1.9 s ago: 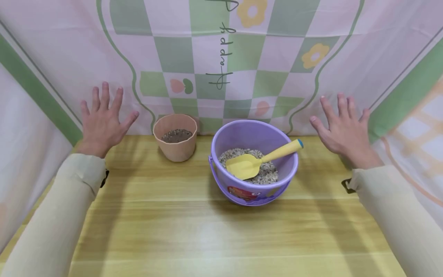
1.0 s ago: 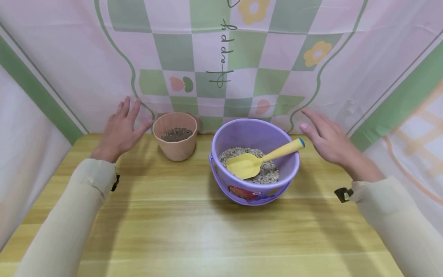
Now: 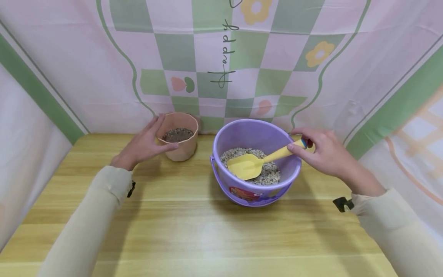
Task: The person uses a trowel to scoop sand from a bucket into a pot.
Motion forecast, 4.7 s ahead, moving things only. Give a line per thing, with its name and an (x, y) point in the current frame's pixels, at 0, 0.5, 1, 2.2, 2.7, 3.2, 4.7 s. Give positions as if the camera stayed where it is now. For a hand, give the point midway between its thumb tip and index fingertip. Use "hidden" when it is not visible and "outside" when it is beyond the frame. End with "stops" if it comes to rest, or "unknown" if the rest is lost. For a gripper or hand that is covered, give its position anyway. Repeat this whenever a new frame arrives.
small peach flower pot: (177, 136) (178, 136) (178, 136) (178, 136) hidden hidden (180, 151)
right hand: (298, 141) (297, 144) (294, 142) (281, 142) (278, 144) (276, 144) (274, 147)

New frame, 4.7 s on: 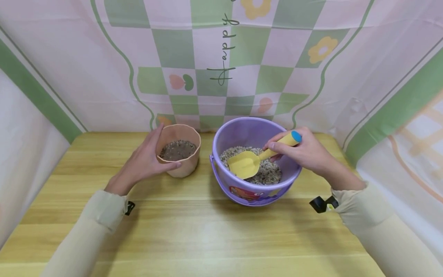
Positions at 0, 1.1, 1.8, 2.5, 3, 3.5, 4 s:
yellow trowel with blue tip: (260, 157) (266, 152) (282, 147) (286, 147) (287, 147) (289, 147) (286, 150)
right hand: (276, 146) (284, 141) (299, 135) (301, 135) (302, 134) (300, 135) (298, 139)

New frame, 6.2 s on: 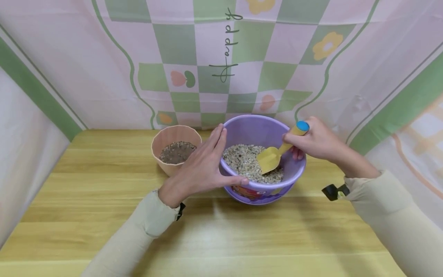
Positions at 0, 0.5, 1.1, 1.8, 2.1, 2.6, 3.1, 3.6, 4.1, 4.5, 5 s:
yellow trowel with blue tip: (279, 152) (276, 152) (271, 153) (266, 153) (266, 153) (266, 153) (265, 154) (261, 154) stops
right hand: (292, 143) (289, 144) (285, 146) (279, 146) (279, 146) (280, 146) (280, 146) (278, 144) stops

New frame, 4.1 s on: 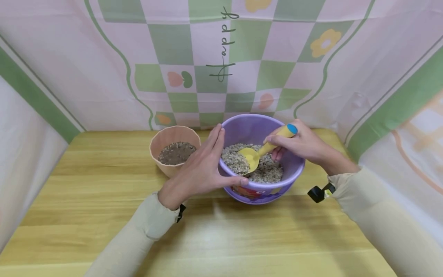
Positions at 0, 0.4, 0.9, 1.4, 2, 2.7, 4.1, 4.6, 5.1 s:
yellow trowel with blue tip: (260, 153) (259, 152) (259, 151) (259, 150) (259, 150) (260, 148) (270, 144) (273, 142) (277, 138)
right hand: (275, 142) (275, 141) (276, 141) (277, 139) (278, 138) (280, 138) (296, 132) (302, 130) (307, 125)

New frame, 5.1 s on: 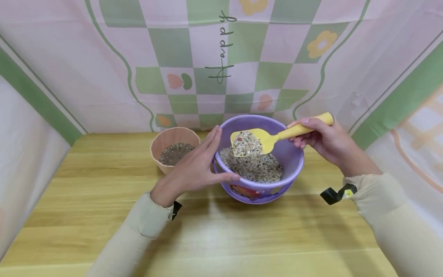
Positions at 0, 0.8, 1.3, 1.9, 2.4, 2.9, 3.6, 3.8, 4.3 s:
yellow trowel with blue tip: (276, 138) (266, 130) (258, 125) (246, 120) (232, 114) (226, 111) (212, 115) (210, 117) (208, 120)
left hand: (239, 151) (212, 147) (190, 143) (179, 143) stops
right hand: (304, 125) (295, 115) (286, 110) (272, 104) (257, 98) (249, 94) (230, 98) (228, 101) (226, 105)

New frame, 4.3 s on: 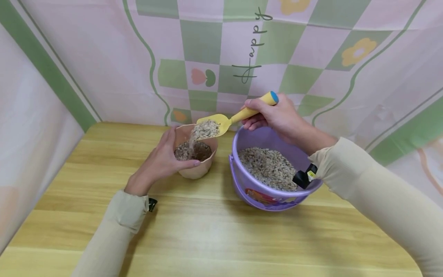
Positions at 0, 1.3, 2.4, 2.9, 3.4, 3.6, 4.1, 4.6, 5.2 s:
yellow trowel with blue tip: (231, 121) (230, 121) (251, 117) (265, 116) (281, 119) (285, 123) (288, 127) (288, 140) (282, 151)
left hand: (200, 142) (198, 142) (199, 142) (199, 142) (205, 136) (217, 135) (240, 135) (259, 144) (261, 148)
right hand: (251, 106) (246, 112) (275, 100) (291, 100) (310, 104) (313, 107) (317, 113) (314, 125) (304, 137)

